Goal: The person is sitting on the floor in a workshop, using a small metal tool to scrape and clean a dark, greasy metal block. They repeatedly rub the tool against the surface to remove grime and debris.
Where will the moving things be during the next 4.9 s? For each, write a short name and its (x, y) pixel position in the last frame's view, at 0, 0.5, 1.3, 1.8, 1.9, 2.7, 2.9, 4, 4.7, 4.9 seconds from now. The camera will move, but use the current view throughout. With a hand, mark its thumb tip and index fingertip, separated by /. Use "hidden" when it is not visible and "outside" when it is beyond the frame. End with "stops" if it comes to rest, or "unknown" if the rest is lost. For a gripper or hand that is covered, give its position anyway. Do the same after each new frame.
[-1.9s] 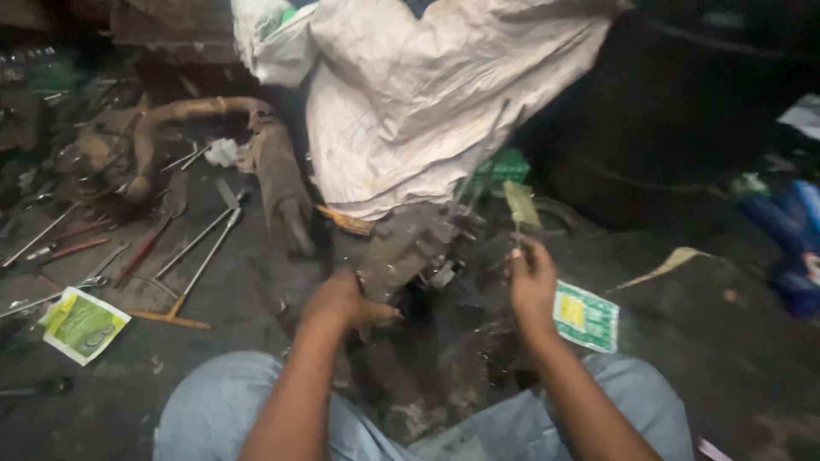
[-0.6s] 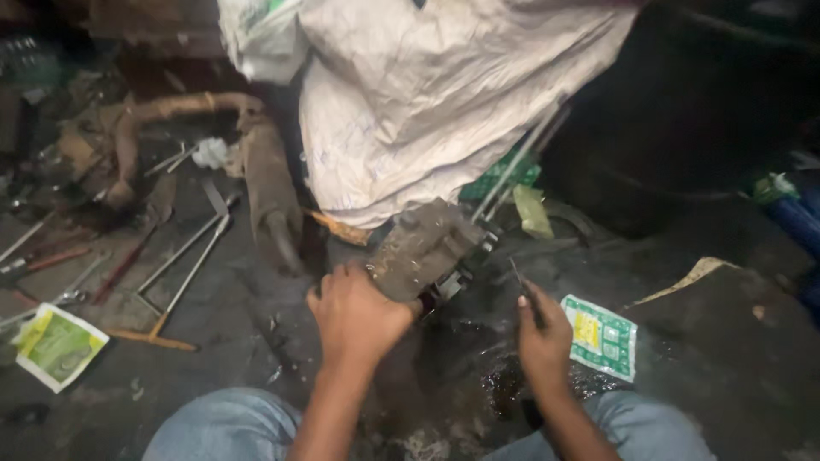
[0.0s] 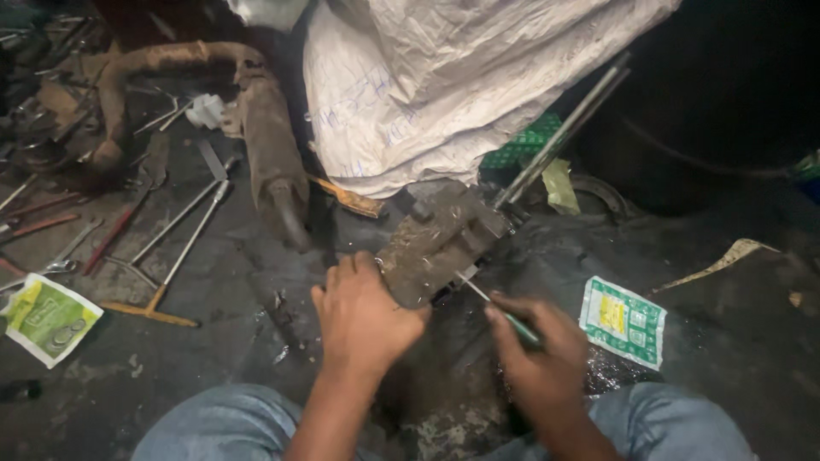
greasy metal engine casing with long studs: (438, 245) (453, 247) (464, 270) (428, 246) (430, 250) (444, 262) (457, 265) (442, 260) (444, 268) (457, 270)
green-handled screwdriver: (500, 311) (497, 321) (566, 323) (427, 295) (443, 312) (551, 340) (439, 303) (478, 310) (514, 356) (476, 303)
left hand: (424, 308)/(369, 261) (434, 301)/(392, 252) (447, 358)/(406, 212) (408, 311)/(352, 198) (408, 321)/(352, 207) (414, 329)/(386, 203) (422, 330)/(411, 213) (414, 326)/(392, 209) (418, 335)/(398, 208) (413, 338)/(420, 213)
right hand: (493, 314)/(500, 300) (490, 328)/(501, 316) (567, 324)/(573, 318) (429, 309)/(439, 294) (444, 333)/(453, 315) (466, 324)/(485, 322) (462, 304)/(478, 299) (490, 340)/(492, 326) (493, 350)/(500, 334) (471, 313)/(491, 317)

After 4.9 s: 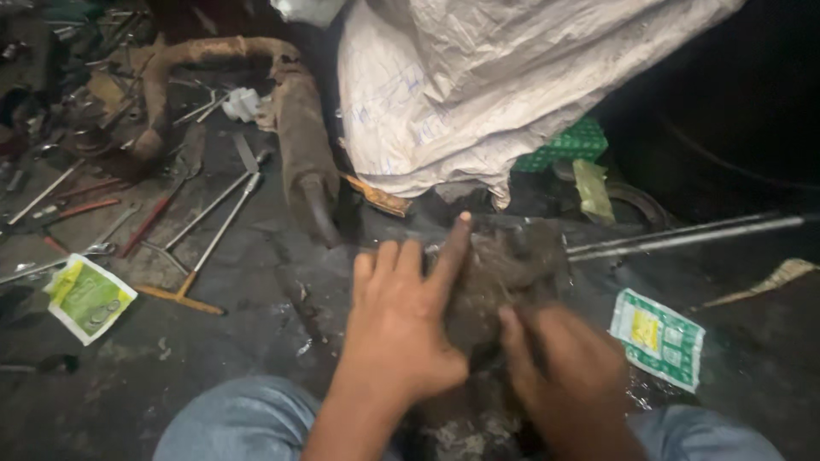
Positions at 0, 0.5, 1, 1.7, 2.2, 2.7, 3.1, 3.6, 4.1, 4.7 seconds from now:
greasy metal engine casing with long studs: (497, 275) (488, 262) (489, 258) (486, 261) (486, 262) (505, 278) (506, 276) (506, 277) (502, 267) (462, 247)
green-handled screwdriver: (512, 310) (525, 316) (495, 304) (504, 305) (501, 310) (530, 323) (561, 338) (524, 311) (515, 301) (508, 282)
left hand: (448, 343)/(461, 216) (449, 333)/(435, 201) (444, 326)/(435, 198) (449, 328)/(429, 197) (453, 331)/(432, 200) (462, 345)/(465, 208) (467, 347)/(469, 206) (469, 346)/(476, 210) (462, 336)/(459, 200) (431, 314)/(388, 192)
right hand: (507, 320)/(529, 326) (499, 331)/(511, 320) (490, 321)/(512, 334) (488, 318)/(500, 312) (499, 318)/(506, 307) (534, 345)/(547, 327) (553, 360)/(561, 354) (538, 345)/(540, 327) (522, 336)/(527, 322) (507, 302)/(513, 286)

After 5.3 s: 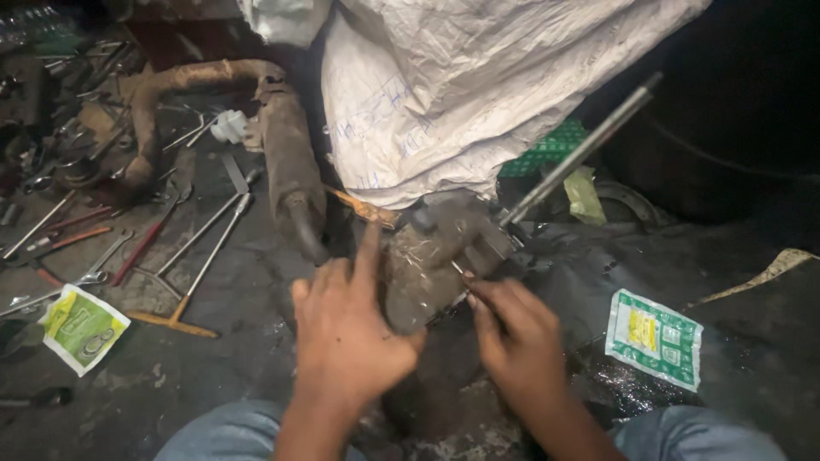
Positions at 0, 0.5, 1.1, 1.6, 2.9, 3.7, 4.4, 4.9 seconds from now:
greasy metal engine casing with long studs: (443, 256) (446, 260) (461, 273) (470, 283) (508, 267) (485, 255) (500, 277) (494, 278)
green-handled screwdriver: (471, 282) (477, 287) (550, 293) (609, 237) (725, 202) (629, 242) (559, 262) (547, 227)
left hand: (419, 333)/(369, 210) (425, 332)/(372, 217) (433, 347)/(390, 213) (433, 356)/(428, 217) (495, 338)/(429, 234) (477, 324)/(405, 220) (493, 342)/(429, 233) (490, 339)/(422, 232)
right hand: (479, 304)/(474, 281) (470, 293)/(472, 273) (551, 303)/(566, 286) (611, 241)/(614, 216) (717, 227)/(719, 193) (620, 241)/(598, 231) (639, 181)/(596, 214) (628, 107)/(600, 155)

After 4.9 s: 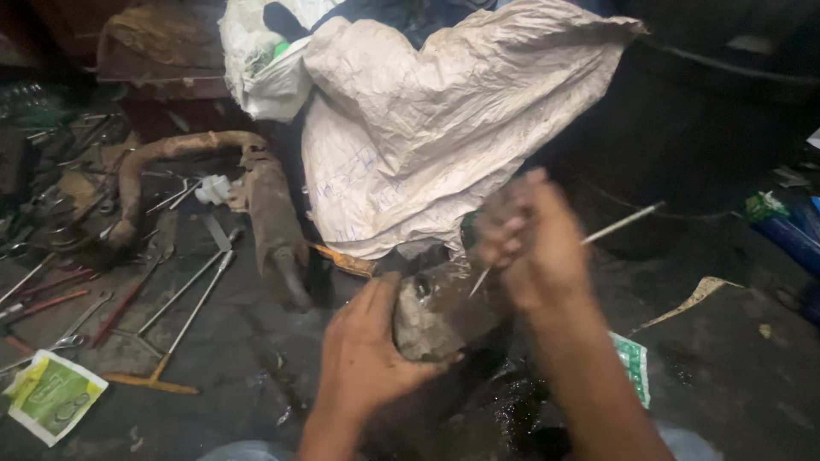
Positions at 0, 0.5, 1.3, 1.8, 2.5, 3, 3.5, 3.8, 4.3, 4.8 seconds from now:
greasy metal engine casing with long studs: (455, 307) (457, 307) (468, 319) (484, 323) (446, 290) (435, 278) (436, 280) (444, 289) (449, 288) (464, 300)
green-handled screwdriver: (492, 264) (482, 280) (487, 278) (526, 288) (507, 333) (482, 324) (477, 329) (493, 336) (494, 332) (506, 341)
left hand: (455, 359)/(395, 273) (448, 364)/(398, 266) (448, 377)/(417, 277) (446, 381)/(429, 283) (436, 351)/(378, 265) (426, 342)/(367, 270) (422, 338)/(370, 270) (423, 337)/(383, 276) (429, 341)/(386, 271) (444, 344)/(405, 274)
right hand: (540, 174)/(524, 209) (490, 189)/(490, 229) (513, 179)/(508, 226) (626, 196)/(599, 269) (501, 342)/(506, 325) (485, 351)/(484, 322) (479, 351)/(477, 328) (492, 348)/(493, 330) (495, 355)/(496, 333) (504, 360)/(503, 340)

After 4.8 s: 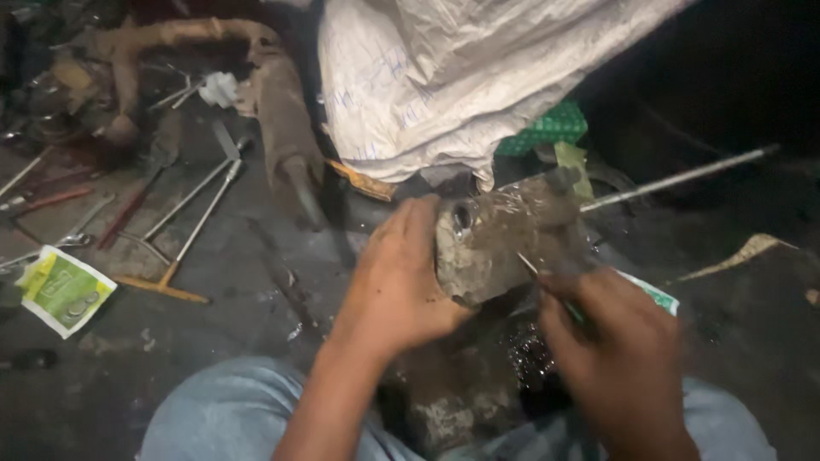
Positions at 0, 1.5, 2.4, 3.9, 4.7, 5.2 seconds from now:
greasy metal engine casing with long studs: (507, 237) (498, 220) (493, 208) (497, 218) (501, 217) (509, 218)
green-handled screwdriver: (553, 289) (542, 285) (547, 270) (550, 280) (562, 266) (572, 258)
left hand: (477, 285)/(437, 199) (487, 285)/(421, 199) (484, 278)/(416, 206) (481, 293)/(424, 215) (491, 285)/(421, 205) (498, 294)/(431, 208)
right hand: (547, 311)/(551, 287) (546, 294)/(549, 286) (542, 275)/(540, 268) (541, 284)/(545, 281) (548, 273)/(549, 272) (557, 268)/(559, 270)

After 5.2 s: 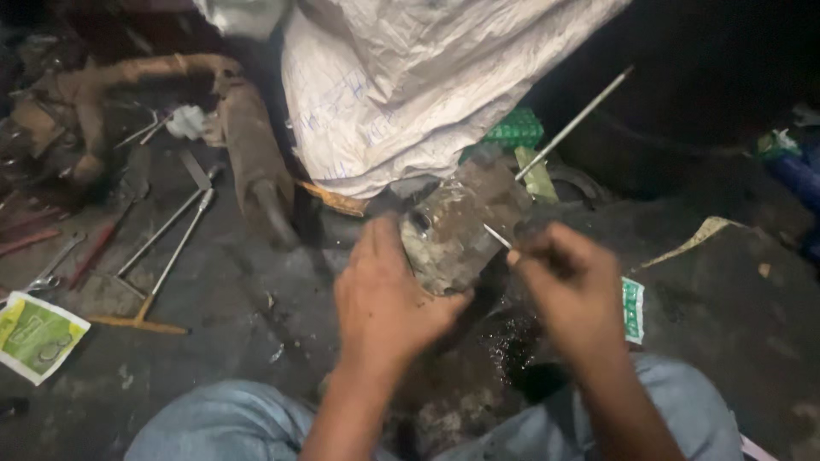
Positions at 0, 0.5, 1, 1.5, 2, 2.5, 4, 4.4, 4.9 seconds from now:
greasy metal engine casing with long studs: (464, 222) (466, 223) (470, 226) (477, 229) (474, 231) (470, 228) (483, 245) (468, 225) (441, 188)
green-handled screwdriver: (525, 254) (523, 266) (521, 267) (529, 261) (523, 269) (515, 286) (512, 306) (472, 284) (434, 243)
left hand: (461, 292)/(393, 219) (466, 292)/(391, 216) (467, 295)/(399, 215) (469, 300)/(408, 226) (468, 298)/(397, 221) (468, 300)/(399, 217) (459, 317)/(413, 220) (456, 290)/(390, 211) (425, 245)/(369, 192)
right hand: (513, 264)/(516, 265) (514, 267)/(521, 273) (511, 267)/(521, 273) (516, 265)/(521, 268) (518, 270)/(521, 267) (510, 283)/(521, 291) (501, 316)/(514, 303) (466, 298)/(480, 289) (443, 268)/(437, 239)

